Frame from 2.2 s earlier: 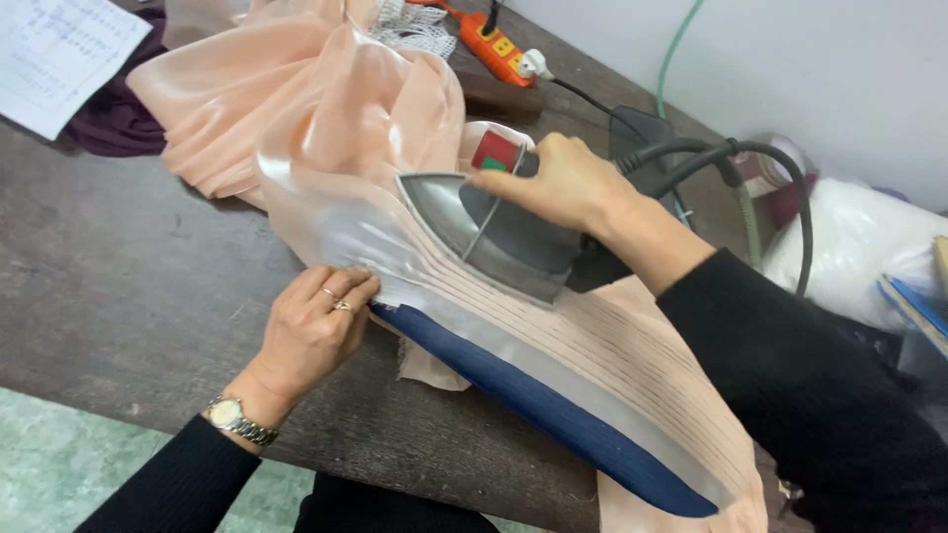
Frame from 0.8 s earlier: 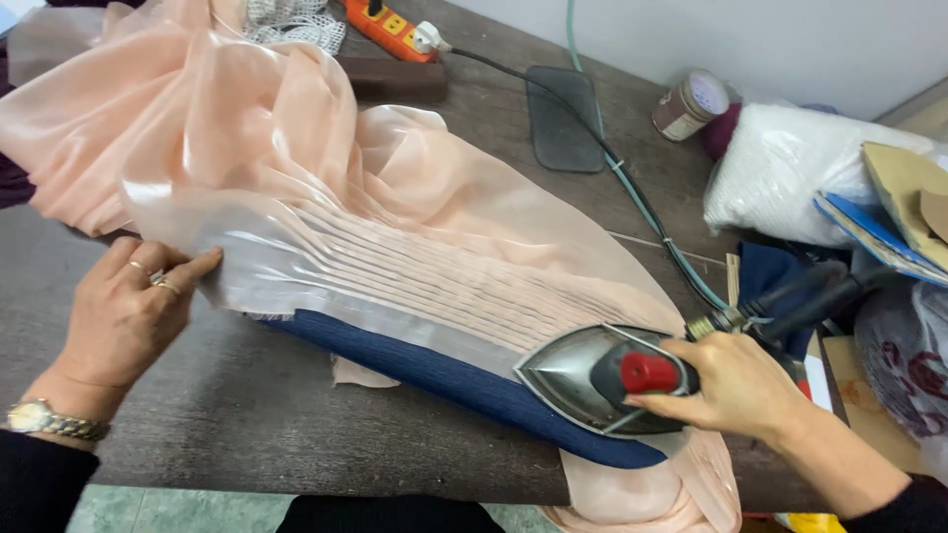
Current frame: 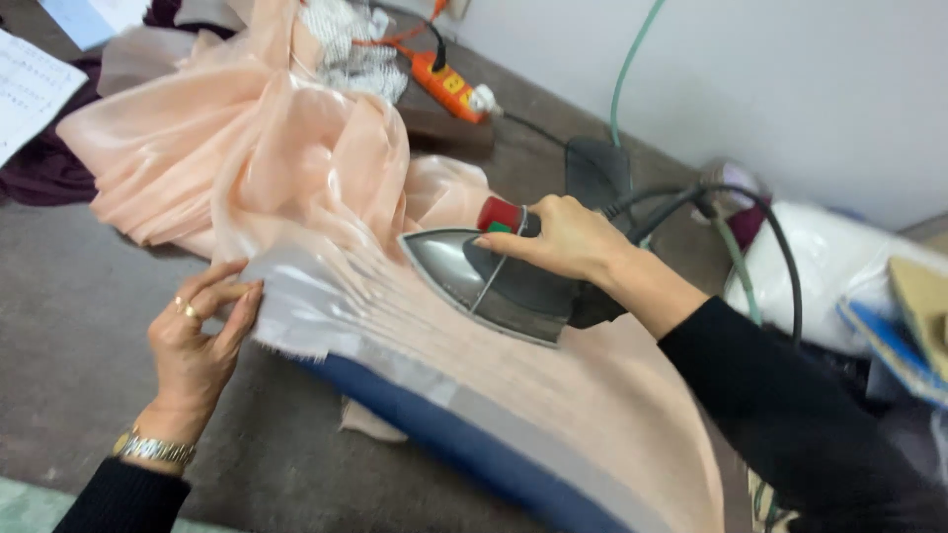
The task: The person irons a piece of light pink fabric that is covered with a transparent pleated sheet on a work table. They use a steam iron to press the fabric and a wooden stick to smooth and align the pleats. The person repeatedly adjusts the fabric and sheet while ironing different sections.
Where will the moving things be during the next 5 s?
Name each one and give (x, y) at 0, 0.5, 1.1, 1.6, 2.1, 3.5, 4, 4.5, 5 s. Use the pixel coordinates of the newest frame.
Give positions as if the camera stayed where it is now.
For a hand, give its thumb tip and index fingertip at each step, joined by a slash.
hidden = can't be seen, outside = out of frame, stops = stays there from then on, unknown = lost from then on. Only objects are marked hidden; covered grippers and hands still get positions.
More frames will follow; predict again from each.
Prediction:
steam iron: (507, 277) (609, 231) (590, 201) stops
dark wooden stick: (449, 133) (449, 133) (449, 133) (437, 131) (647, 447) (613, 492) (449, 381) (494, 304) (807, 513)
light pink pleated fabric: (400, 303) (393, 264) (389, 257) (376, 283) (433, 318) (582, 475) stops
left hand: (253, 291)/(251, 291) (256, 300)/(258, 300) (257, 310)/(260, 305) (249, 304)/(246, 298) (244, 300)/(240, 297) unknown
right hand: (478, 244)/(550, 251) (597, 181)/(627, 208) (487, 138)/(483, 120) (481, 172)/(492, 136) (712, 462)/(700, 409) (645, 484)/(620, 448) (505, 380)/(461, 334) (541, 334)/(527, 270) outside/(823, 519)

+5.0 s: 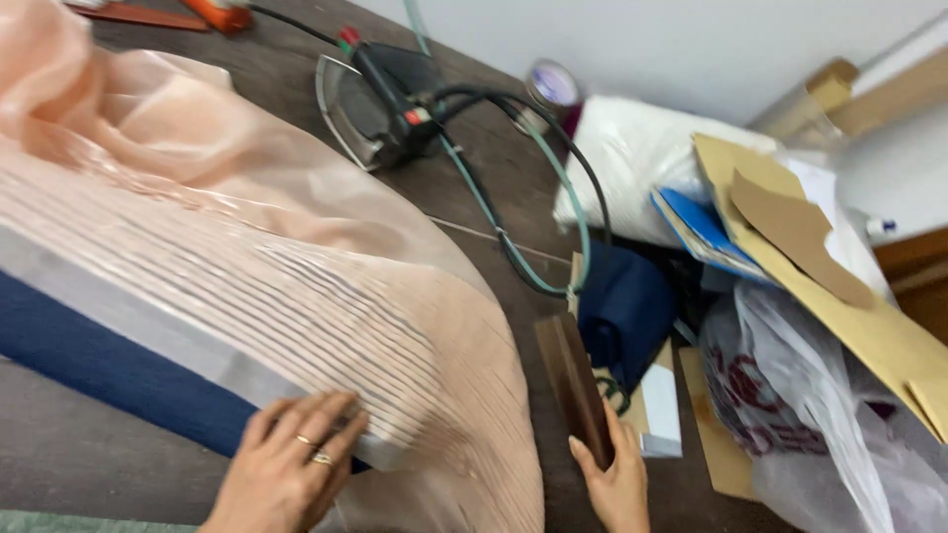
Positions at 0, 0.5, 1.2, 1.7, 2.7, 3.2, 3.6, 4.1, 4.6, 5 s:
dark wooden stick: (575, 388) (556, 360) (493, 362) stops
light pink pleated fabric: (252, 266) (252, 266) outside (22, 194) (174, 233) (143, 246) (136, 249) (136, 251) (140, 242) (126, 239)
left hand: (351, 450)/(364, 413) (360, 452)/(377, 418) outside outside unknown
right hand: (573, 434)/(604, 396) (553, 398)/(580, 371) (357, 470)/(359, 379) (529, 471)/(550, 432) (499, 460)/(535, 420) (324, 358)/(358, 308) (324, 357)/(363, 309) (323, 361)/(361, 308) (311, 357)/(351, 305) (315, 353)/(353, 299)

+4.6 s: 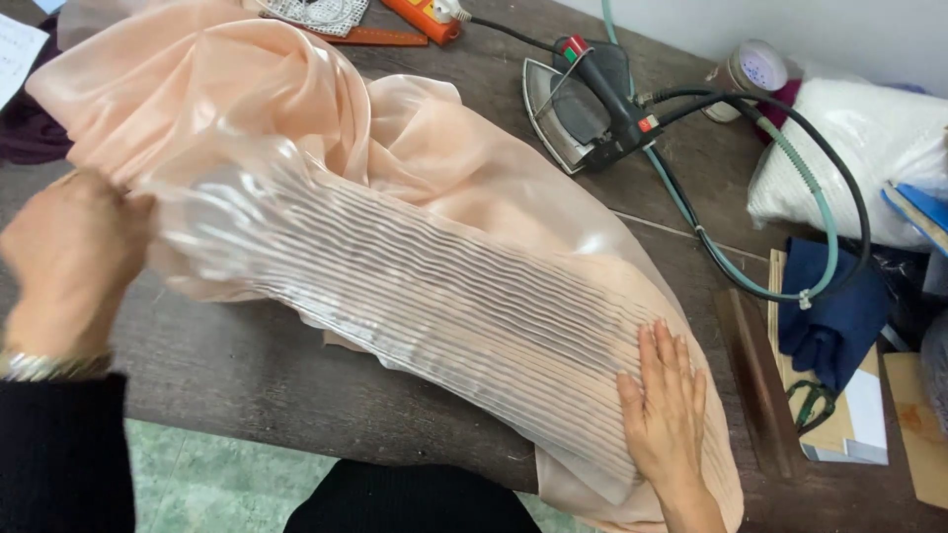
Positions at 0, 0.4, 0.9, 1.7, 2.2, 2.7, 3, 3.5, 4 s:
steam iron: (584, 107) (584, 107) (584, 107) (583, 111) (705, 180) (691, 456) (643, 429) (540, 330) (450, 205)
light pink pleated fabric: (400, 252) (402, 252) (423, 253) (413, 261) stops
left hand: (136, 197)/(102, 216) (213, 194)/(182, 181) (303, 219)/(297, 163) (292, 227)/(287, 171) (295, 218)/(289, 166) (320, 246)/(326, 187) (309, 241)/(317, 184) (284, 219)/(293, 172) (256, 215)/(261, 169)
right hand: (626, 378)/(644, 328) (632, 375)/(649, 324) (645, 374)/(658, 327) (564, 73)/(579, 89) (712, 134)/(761, 189) (726, 514)/(758, 481) (659, 479)/(707, 453) (550, 347)/(602, 326) (425, 168)/(483, 171)

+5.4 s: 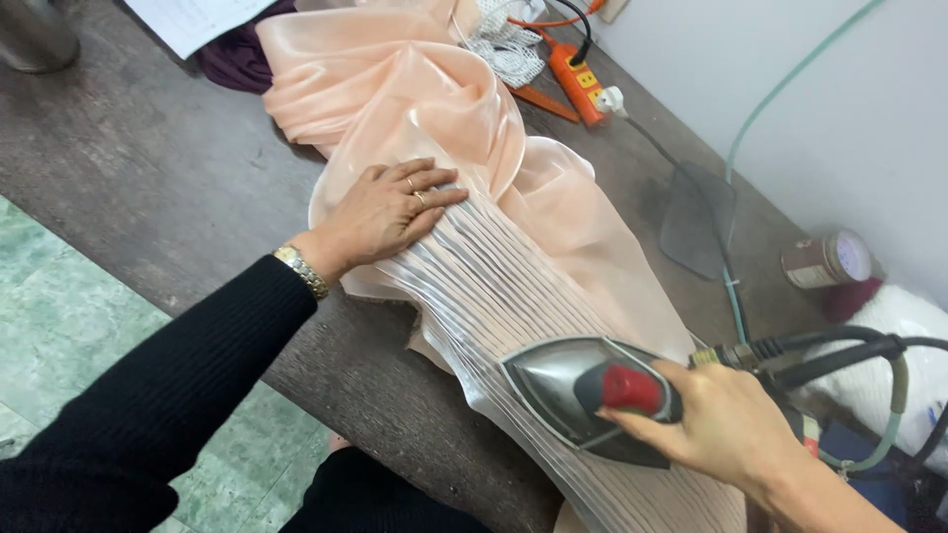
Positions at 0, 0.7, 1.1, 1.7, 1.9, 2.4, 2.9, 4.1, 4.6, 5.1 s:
steam iron: (595, 395) (503, 249) (525, 164) (747, 485) outside (655, 398) (632, 260) (698, 233) stops
left hand: (443, 215)/(466, 195) (269, 161)/(300, 131) (227, 225)/(253, 204) (446, 190)/(460, 162) (457, 192)/(468, 175) (444, 177)/(455, 179) (450, 165)/(459, 166) unknown
right hand: (610, 419)/(648, 399) (479, 223)/(511, 200) (511, 110)/(572, 130) (792, 510)/(789, 485) outside (687, 411)/(716, 398) (632, 205)/(673, 241) (819, 468)/(821, 467) outside/(806, 531) outside/(756, 475)

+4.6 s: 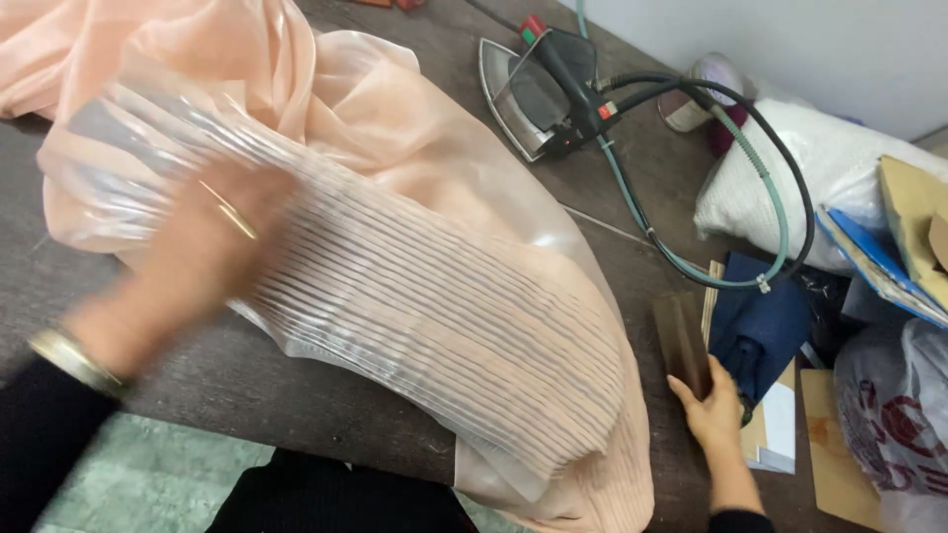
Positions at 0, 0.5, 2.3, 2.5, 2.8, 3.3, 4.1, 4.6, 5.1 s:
dark wooden stick: (684, 358) (597, 406) (263, 81) (481, 173) (667, 304) (673, 318) (680, 361) stops
light pink pleated fabric: (370, 244) (370, 244) (370, 244) (370, 244) (370, 244) (370, 244) (347, 229) (348, 232) (350, 218)
left hand: (283, 223)/(303, 190) (615, 494)/(651, 462) unknown
right hand: (672, 380)/(710, 356) (611, 371)/(585, 313) (339, 133)/(311, 51) (522, 210)/(513, 145) (653, 331)/(683, 298) (667, 334)/(692, 319) (649, 419)/(644, 437) (645, 359)/(637, 338) (610, 329)/(606, 336)

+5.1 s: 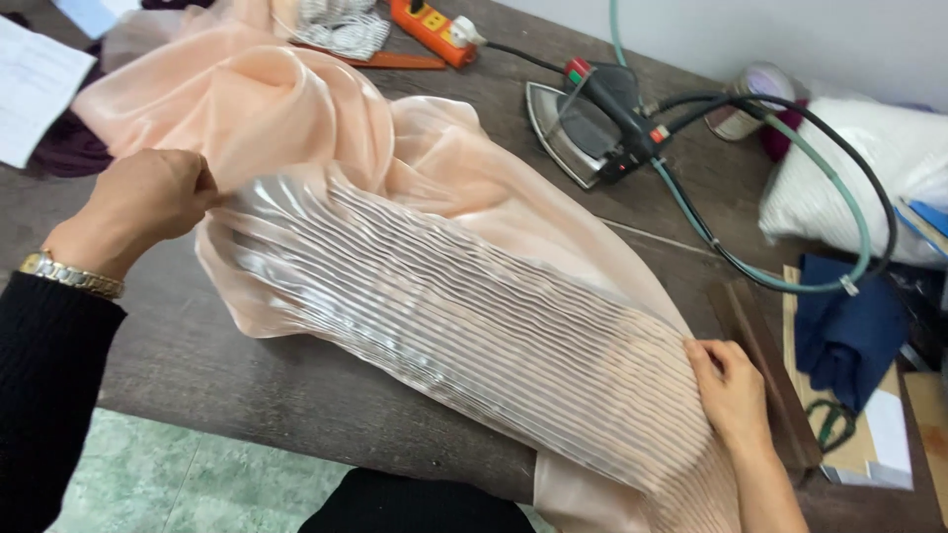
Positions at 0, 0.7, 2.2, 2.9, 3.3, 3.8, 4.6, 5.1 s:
steam iron: (591, 126) (591, 126) (724, 331) (572, 363) (453, 283) (355, 168) (658, 415) (490, 339)
left hand: (231, 197)/(203, 199) (248, 194)/(251, 158) (313, 226)/(309, 190) (293, 216)/(304, 176) (267, 207)/(280, 166) (136, 221)/(126, 177) (260, 200)/(270, 169) (226, 193)/(229, 154)
right hand: (692, 345)/(687, 353) (638, 345)/(645, 300) (763, 326)/(754, 303) (588, 385)/(629, 367) (440, 278)/(488, 257) (288, 122)/(363, 110) (688, 446)/(707, 420) (486, 359)/(546, 329)

